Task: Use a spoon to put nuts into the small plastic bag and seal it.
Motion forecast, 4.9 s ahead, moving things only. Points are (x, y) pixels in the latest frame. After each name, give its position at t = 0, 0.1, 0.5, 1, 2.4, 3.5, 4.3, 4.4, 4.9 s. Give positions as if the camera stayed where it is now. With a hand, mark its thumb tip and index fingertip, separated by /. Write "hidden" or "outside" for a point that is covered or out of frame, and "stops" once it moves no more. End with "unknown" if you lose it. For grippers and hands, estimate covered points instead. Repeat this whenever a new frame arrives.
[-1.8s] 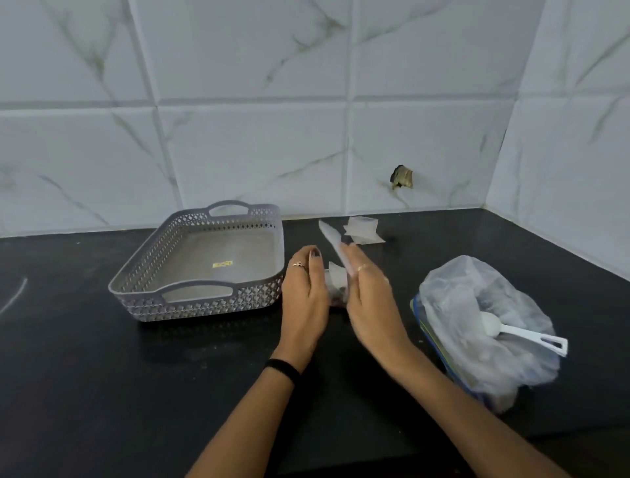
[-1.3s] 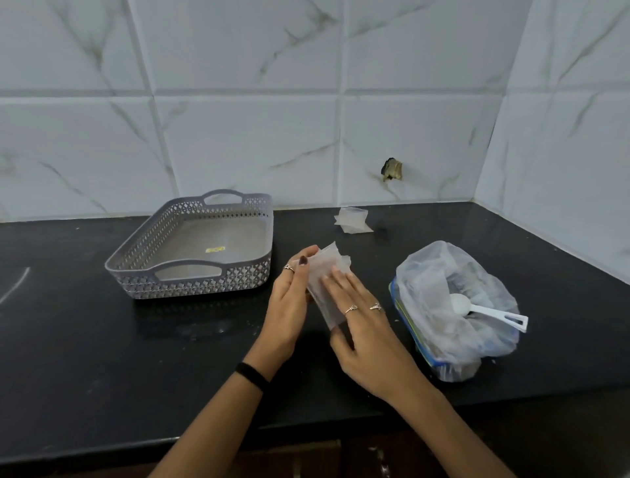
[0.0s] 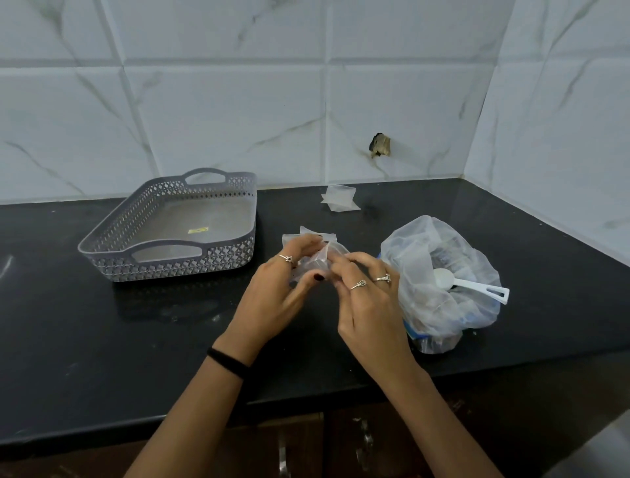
small clear zip bag: (319, 261) (314, 263) (301, 276) (304, 283) (382, 292) (374, 299) (404, 278) (397, 278) (380, 287)
white plastic spoon: (468, 285) (468, 285) (468, 285) (468, 285) (466, 278) (446, 263) (465, 280) (463, 275) (473, 275)
large plastic bag of nuts: (439, 283) (439, 283) (439, 283) (439, 283) (439, 283) (439, 283) (455, 280) (455, 279) (448, 294)
left hand: (323, 269)/(326, 239) (330, 289)/(322, 243) (321, 294)/(321, 272) (322, 297)/(318, 274) (417, 309)/(412, 277) (409, 314)/(396, 297) (425, 306)/(427, 279) (422, 305)/(420, 277) (409, 308)/(400, 278)
right hand: (341, 281)/(334, 252) (339, 288)/(330, 250) (320, 295)/(309, 265) (321, 294)/(309, 283) (480, 274)/(484, 269) (468, 262)/(454, 261) (458, 277)/(457, 284) (460, 276)/(448, 281) (492, 280)/(470, 291)

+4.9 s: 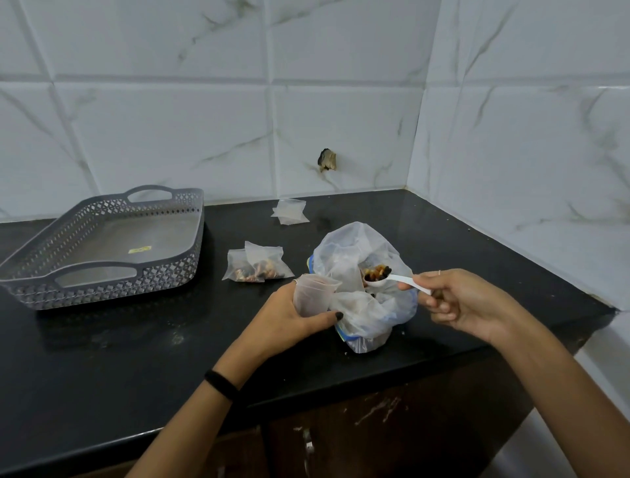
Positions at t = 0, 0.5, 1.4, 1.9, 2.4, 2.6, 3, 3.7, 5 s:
small clear zip bag: (314, 296) (301, 290) (294, 291) (277, 295) (282, 291) (287, 292) (290, 295) (322, 317) (317, 316)
white plastic spoon: (396, 279) (370, 258) (335, 278) (284, 281) (295, 272) (303, 266) (367, 226) (383, 287) (396, 279)
left hand: (340, 314)/(333, 286) (331, 302)/(314, 269) (320, 297)/(297, 267) (304, 294)/(284, 273) (313, 296)/(287, 265) (319, 298)/(292, 270) (322, 302)/(300, 280) (350, 313)/(337, 289) (344, 318)/(331, 299)
right hand: (414, 282)/(397, 294) (392, 264)/(371, 278) (353, 272)/(337, 292) (336, 302)/(311, 290) (349, 275)/(319, 265) (354, 277)/(326, 259) (399, 234)/(383, 227) (397, 281)/(380, 279) (415, 284)/(399, 281)

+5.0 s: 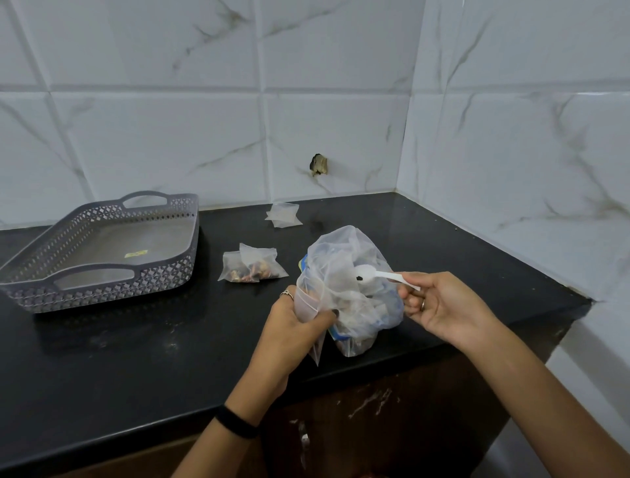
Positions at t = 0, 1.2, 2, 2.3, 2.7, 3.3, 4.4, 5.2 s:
small clear zip bag: (310, 311) (304, 310) (312, 306) (314, 289) (313, 294) (284, 301) (284, 301) (287, 282)
white plastic spoon: (384, 275) (319, 292) (376, 286) (376, 292) (388, 295) (384, 277) (359, 287) (364, 284)
large plastic bag of nuts: (351, 288) (351, 288) (351, 288) (359, 291) (364, 293) (345, 293) (340, 301) (333, 305)
left hand: (336, 312)/(323, 294) (329, 309)/(308, 294) (340, 308)/(319, 295) (334, 300)/(333, 286) (336, 306)/(346, 293) (308, 306)/(312, 300) (305, 315)/(308, 305) (314, 295)/(301, 286)
right hand: (403, 279)/(387, 277) (355, 300)/(331, 291) (372, 284)/(361, 289) (385, 288)/(383, 296) (386, 294)/(376, 297) (404, 285)/(384, 287) (367, 282)/(360, 281) (375, 277)/(372, 278)

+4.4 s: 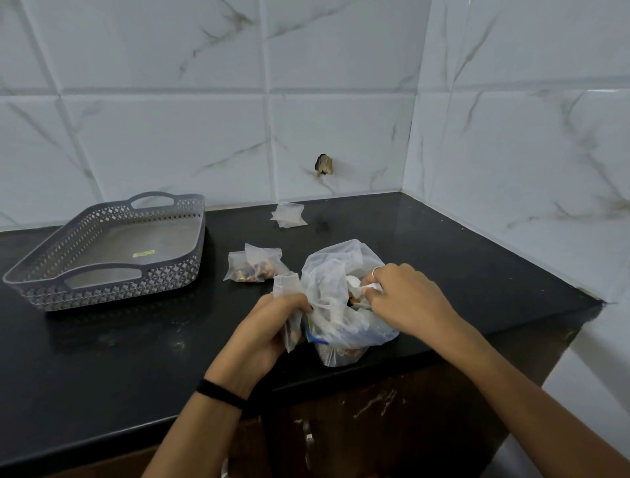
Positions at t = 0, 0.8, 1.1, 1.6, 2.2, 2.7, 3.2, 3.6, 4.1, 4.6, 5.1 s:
small clear zip bag: (288, 301) (292, 282) (287, 280) (290, 277) (290, 281) (298, 290) (289, 282) (286, 286) (285, 294) (285, 291) (288, 304)
white plastic spoon: (364, 287) (369, 284) (365, 268) (357, 275) (351, 285) (361, 286) (374, 284) (376, 260) (311, 286) (315, 268) (373, 287)
left hand: (310, 315)/(313, 304) (319, 295)/(306, 286) (307, 292)/(305, 287) (314, 292)/(311, 284) (312, 296)/(313, 285) (325, 288)/(331, 281) (316, 287)/(315, 274) (313, 291)/(294, 276) (313, 298)/(292, 275) (311, 298)/(283, 271) (312, 309)/(294, 288)
right hand: (372, 282)/(365, 281) (380, 277)/(377, 278) (378, 268)/(373, 265) (366, 275)/(353, 271) (362, 279)/(348, 282) (366, 287)/(365, 303) (392, 288)/(372, 296) (397, 267)/(371, 277) (327, 288)/(304, 277) (343, 277)/(325, 256) (392, 287)/(387, 287)

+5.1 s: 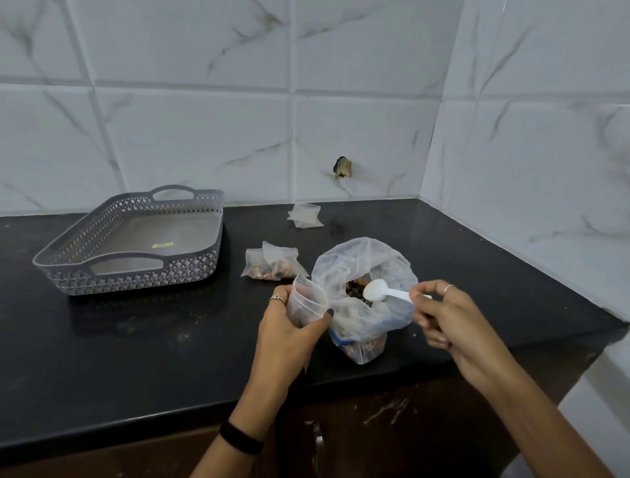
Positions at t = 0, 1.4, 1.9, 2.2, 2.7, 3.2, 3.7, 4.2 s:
small clear zip bag: (306, 305) (278, 308) (292, 313) (296, 314) (297, 321) (285, 339) (277, 311) (299, 212)
left hand: (331, 311)/(313, 289) (280, 300)/(284, 278) (280, 287)/(288, 286) (283, 280)/(291, 286) (292, 294)/(299, 290) (264, 314)/(281, 311) (271, 293)/(282, 286) (264, 256)/(267, 247)
right hand: (412, 294)/(407, 294) (302, 285)/(299, 287) (322, 290)/(320, 296) (305, 292)/(303, 290) (303, 290)/(307, 299) (304, 307)/(309, 318) (287, 288)/(280, 281) (308, 203)/(304, 202)

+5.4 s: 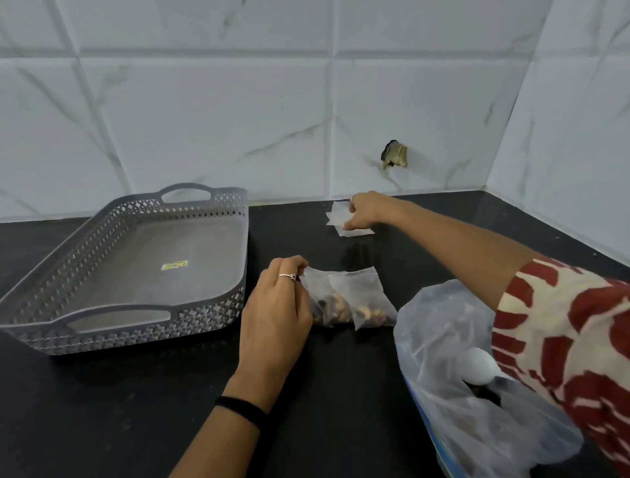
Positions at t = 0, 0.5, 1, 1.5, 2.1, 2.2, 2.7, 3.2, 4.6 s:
small clear zip bag: (341, 216) (334, 213) (345, 190) (340, 351) (327, 476) outside outside outside (439, 386)
white plastic spoon: (485, 368) (485, 368) (485, 368) (485, 368) (485, 368) (485, 368) (485, 368) (485, 368) (505, 340)
left hand: (293, 282)/(303, 263) (299, 282)/(309, 261) (302, 271)/(311, 253) (310, 324)/(335, 330) (320, 421)/(350, 399) (337, 436)/(361, 400) outside/(413, 461) outside (524, 430)/(436, 389)
right hand: (342, 226)/(353, 211) (341, 220)/(342, 223) (359, 174)/(345, 181) (371, 422)/(334, 383) (371, 432)/(351, 392) (368, 446)/(358, 413) (376, 473)/(372, 476) outside (530, 340)/(523, 336)

